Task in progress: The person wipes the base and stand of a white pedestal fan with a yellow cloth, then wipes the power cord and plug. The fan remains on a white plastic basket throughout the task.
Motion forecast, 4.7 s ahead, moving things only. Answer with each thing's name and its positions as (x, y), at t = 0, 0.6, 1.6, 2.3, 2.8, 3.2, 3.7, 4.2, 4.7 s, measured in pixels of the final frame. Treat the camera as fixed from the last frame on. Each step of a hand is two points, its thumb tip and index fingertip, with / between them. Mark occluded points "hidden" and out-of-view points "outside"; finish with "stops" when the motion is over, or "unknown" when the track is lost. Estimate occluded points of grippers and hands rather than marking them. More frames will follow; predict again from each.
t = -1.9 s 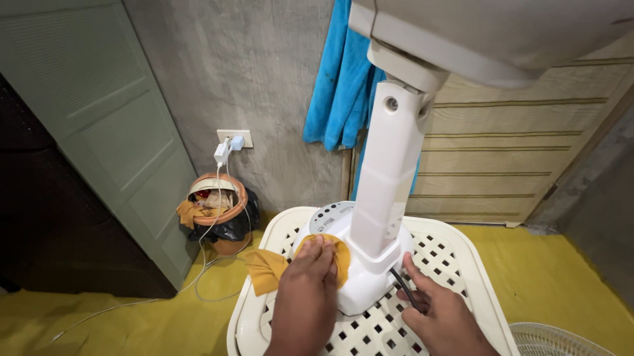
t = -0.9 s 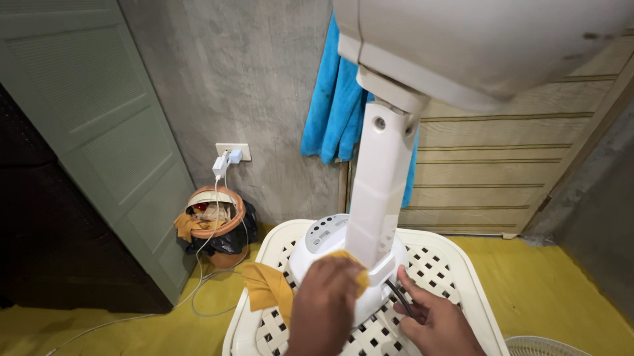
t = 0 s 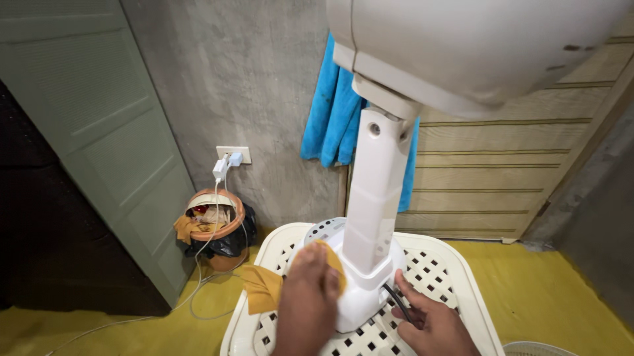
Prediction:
yellow cloth: (270, 288) (327, 271) (284, 294) (289, 293) (261, 289) (268, 288) (272, 303) (273, 317) (289, 267)
left hand: (331, 270)/(323, 248) (323, 265)/(324, 247) (341, 283)/(312, 257) (358, 320)/(356, 316) (312, 277)/(320, 274) (325, 294)/(332, 276) (312, 287)/(292, 262) (325, 273)/(291, 258) (319, 277)/(304, 260)

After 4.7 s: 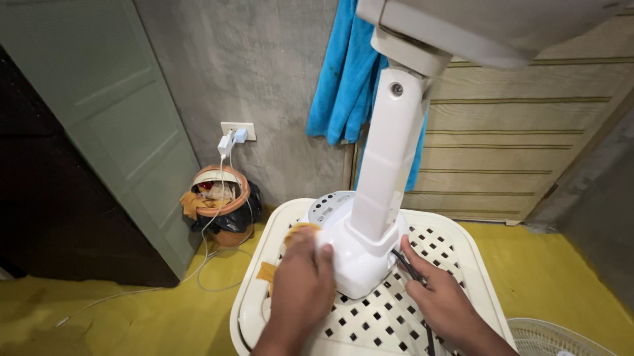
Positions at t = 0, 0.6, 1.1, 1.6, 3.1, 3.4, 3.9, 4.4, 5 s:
yellow cloth: (295, 235) (345, 258) (350, 260) (288, 292) (459, 245) (465, 253) (397, 288) (398, 302) (390, 299)
white pedestal fan: (388, 150) (389, 150) (392, 149) (385, 149) (391, 150) (388, 153) (393, 152) (406, 152) (389, 149)
black power cord: (411, 271) (416, 277) (417, 276) (415, 277) (402, 264) (402, 264) (396, 322) (424, 328) (424, 351)
left hand: (325, 245)/(310, 229) (356, 283)/(354, 240) (366, 279)/(331, 216) (382, 299)/(337, 213) (394, 273)/(342, 196) (380, 291)/(348, 210) (370, 292)/(351, 209) (362, 292)/(358, 210) (377, 282)/(345, 211)
right hand: (410, 285)/(406, 242) (412, 289)/(407, 243) (411, 289)/(407, 243) (408, 288)/(403, 242) (531, 220)/(495, 205) (495, 232)/(489, 216) (395, 267)/(384, 272) (398, 291)/(381, 290) (392, 270)/(376, 275)

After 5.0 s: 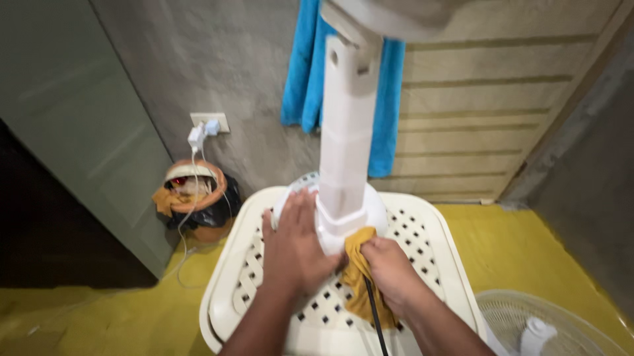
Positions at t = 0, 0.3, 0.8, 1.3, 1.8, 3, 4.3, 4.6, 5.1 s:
yellow cloth: (359, 272) (362, 280) (401, 283) (396, 231) (380, 241) (377, 235) (352, 255) (355, 256) (376, 239)
black power cord: (374, 311) (381, 324) (358, 294) stops
left hand: (344, 255)/(310, 189) (350, 258)/(312, 187) (342, 258)/(311, 185) (379, 255)/(363, 221) (358, 228)/(354, 229) (273, 191)/(268, 195) (302, 248)/(292, 215) (299, 244)/(283, 231) (299, 245)/(298, 250)
right hand: (360, 244)/(345, 250) (364, 258)/(345, 259) (409, 257)/(394, 264) (451, 218)/(408, 202) (395, 252)/(380, 230) (459, 214)/(459, 207) (414, 253)/(435, 205) (405, 266)/(420, 255) (449, 202)/(442, 204)

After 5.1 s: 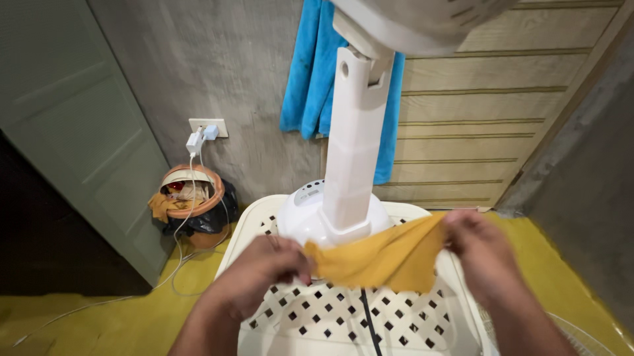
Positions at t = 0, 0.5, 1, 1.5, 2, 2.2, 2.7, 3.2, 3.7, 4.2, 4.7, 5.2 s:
yellow cloth: (381, 257) (387, 244) (395, 223) (380, 240) (386, 260) (387, 280) (391, 251) (396, 252) (415, 250) (414, 251) (400, 248) (425, 250)
left hand: (305, 263)/(303, 268) (309, 232)/(306, 217) (289, 205)/(285, 188) (296, 201)/(298, 200) (361, 221)/(357, 218) (379, 238)/(379, 233) (372, 244)/(363, 196) (368, 244)/(366, 221) (370, 259)/(370, 241) (373, 261)/(372, 252) (352, 230)/(348, 216) (409, 291)/(371, 221)
right hand: (453, 220)/(445, 221) (489, 208)/(483, 211) (517, 190)/(515, 190) (470, 206)/(461, 210) (420, 218)/(416, 218) (394, 230)/(389, 234) (420, 224)/(421, 218) (440, 212)/(439, 207) (440, 209)/(439, 203) (443, 212)/(441, 207) (445, 211)/(443, 201) (455, 209)/(449, 196)

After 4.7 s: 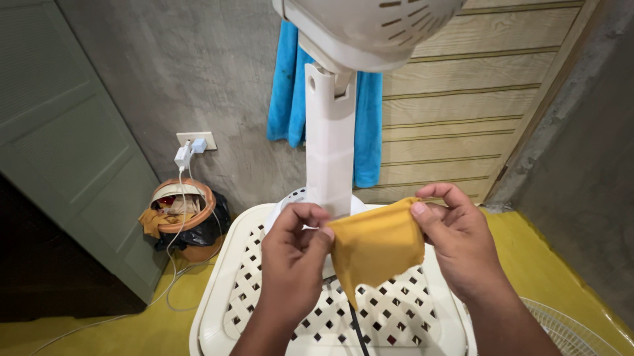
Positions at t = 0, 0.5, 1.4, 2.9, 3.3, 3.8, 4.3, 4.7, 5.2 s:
yellow cloth: (378, 245) (404, 246) (357, 258) (364, 253) (399, 268) (340, 290) (338, 298) (342, 307) (395, 308)
white pedestal fan: (330, 141) (330, 141) (330, 141) (330, 141) (330, 141) (328, 145) (327, 147) (299, 157) (295, 149)
black power cord: (357, 328) (357, 328) (357, 328) (357, 328) (357, 328) (339, 316) (350, 323) (373, 327) (358, 264)
left hand: (331, 231)/(327, 217) (388, 286)/(351, 221) (363, 253)/(356, 215) (334, 238)/(336, 240) (310, 245)/(298, 229) (319, 271)/(299, 212) (340, 228)/(290, 167) (332, 219)/(292, 183) (329, 209)/(289, 176)
right hand: (420, 207)/(418, 197) (429, 205)/(424, 193) (383, 254)/(380, 246) (387, 245)/(378, 239) (411, 235)/(398, 237) (353, 258)/(337, 270) (344, 254)/(329, 270) (338, 269)/(327, 289) (383, 276)/(379, 298)

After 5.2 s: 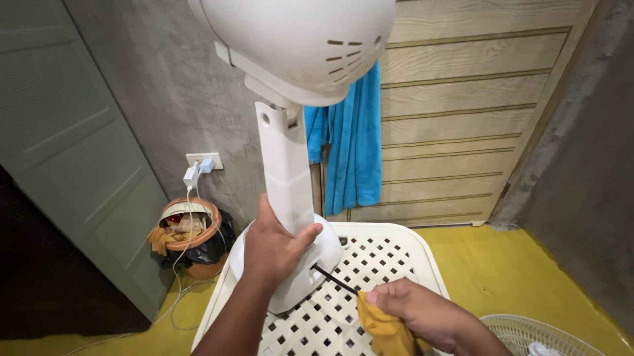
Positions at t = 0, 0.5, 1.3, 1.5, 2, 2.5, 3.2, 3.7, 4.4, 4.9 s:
yellow cloth: (384, 326) (382, 278) (386, 274) (373, 280) (370, 297) (374, 278) (367, 305) (382, 312) (367, 345) (367, 349)
black power cord: (337, 281) (350, 258) (357, 293) (353, 288) (369, 287) (378, 283) (398, 352) outside outside outside
left hand: (319, 227)/(283, 196) (313, 237)/(265, 198) (339, 286)/(340, 266) (341, 284)/(341, 265) (349, 276)/(340, 271) (350, 265)/(340, 265) (348, 266)/(342, 263) (343, 263)/(338, 257) (341, 285)/(341, 292) (342, 280)/(347, 285)
right hand: (373, 294)/(369, 316) (389, 246)/(375, 252) (426, 240)/(385, 253) (395, 249)/(372, 256) (380, 250)/(361, 267) (394, 243)/(378, 248) (358, 267)/(353, 279) (376, 278)/(370, 293) (369, 306)/(361, 323) (363, 310)/(352, 328)

